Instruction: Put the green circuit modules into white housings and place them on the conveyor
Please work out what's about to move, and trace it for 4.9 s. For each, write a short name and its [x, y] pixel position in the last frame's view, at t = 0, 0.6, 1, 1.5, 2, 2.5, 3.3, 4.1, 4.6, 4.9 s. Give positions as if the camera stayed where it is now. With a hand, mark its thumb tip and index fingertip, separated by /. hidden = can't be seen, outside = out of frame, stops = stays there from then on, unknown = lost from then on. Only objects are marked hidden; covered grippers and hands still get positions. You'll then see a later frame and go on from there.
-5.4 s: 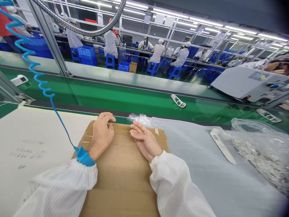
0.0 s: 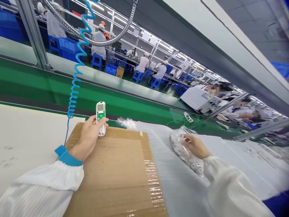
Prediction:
white thermometer body with green circuit board: [101, 118] [102, 119] [103, 119] [103, 119] [103, 119] [104, 120] [110, 125] [126, 129] [128, 130] [119, 131]
white housing cover with cutouts: [186, 145] [186, 145] [186, 145] [186, 141] [185, 141] [169, 137] [121, 126] [126, 128] [127, 130] [118, 132]
clear bag of small white parts: [186, 152] [217, 147] [199, 148] [197, 146] [195, 143] [191, 140] stops
left hand: [110, 117]/[106, 118] [110, 117]/[106, 118] [110, 117]/[106, 119] [110, 117]/[108, 119] [112, 118]/[109, 119] [113, 119]/[110, 120] [120, 127]/[115, 130] [126, 136]/[125, 126] [125, 136]/[119, 130] [128, 135]/[126, 125]
right hand: [183, 139]/[180, 138] [240, 143]/[234, 143] [190, 140]/[185, 129] [180, 137]/[181, 136] [180, 128]/[180, 125] unknown

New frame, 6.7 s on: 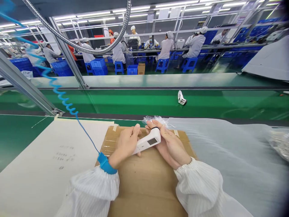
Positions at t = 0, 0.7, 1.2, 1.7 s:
white thermometer body with green circuit board: [145, 142] [121, 111] [100, 102] [100, 102]
white housing cover with cutouts: [145, 144] [121, 111] [100, 102] [100, 102]
left hand: [141, 125]/[142, 135] [123, 110]/[123, 108] [118, 112]/[116, 109] [131, 127]/[131, 125]
right hand: [162, 122]/[154, 121] [160, 122]/[156, 122] [159, 123]/[156, 122] [164, 100]/[166, 98]

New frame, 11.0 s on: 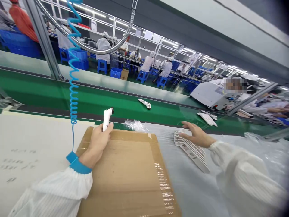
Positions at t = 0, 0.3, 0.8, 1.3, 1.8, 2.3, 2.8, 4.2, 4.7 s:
white thermometer body with green circuit board: [107, 119] [103, 118] [115, 129] [121, 132] [127, 135] [122, 133] [104, 121] [120, 126] [120, 125]
white thermometer body with green circuit board: [144, 104] [144, 104] [123, 93] [65, 136] stops
left hand: [117, 122]/[110, 131] [109, 116]/[111, 125] [119, 133]/[114, 131] [120, 139]/[119, 135] [126, 140]/[124, 132] [122, 140]/[121, 134] [113, 124]/[109, 131] [128, 129]/[123, 136] [126, 127]/[124, 131]
right hand: [178, 133]/[179, 125] [146, 108]/[149, 104] [118, 97]/[121, 97] [86, 127]/[85, 122] [133, 136]/[135, 140] [130, 126]/[130, 130] [142, 127]/[141, 127] [137, 131]/[134, 123] [137, 132]/[133, 124]

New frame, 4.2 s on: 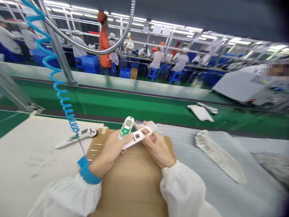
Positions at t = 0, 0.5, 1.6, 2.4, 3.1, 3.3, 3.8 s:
white thermometer body with green circuit board: [126, 130] [126, 128] [123, 128] [110, 122] [124, 132] [121, 129] [121, 129]
white housing cover with cutouts: [138, 136] [136, 138] [130, 158] [132, 158] [131, 164] stops
left hand: [134, 133]/[130, 140] [132, 130]/[131, 134] [133, 134]/[126, 134] [121, 125]/[115, 128] [129, 138]/[125, 137] [127, 134]/[122, 133] [126, 135]/[122, 134]
right hand: [145, 135]/[141, 126] [144, 137]/[140, 126] [130, 154]/[126, 144] [132, 147]/[132, 142] [136, 143]/[134, 140] stops

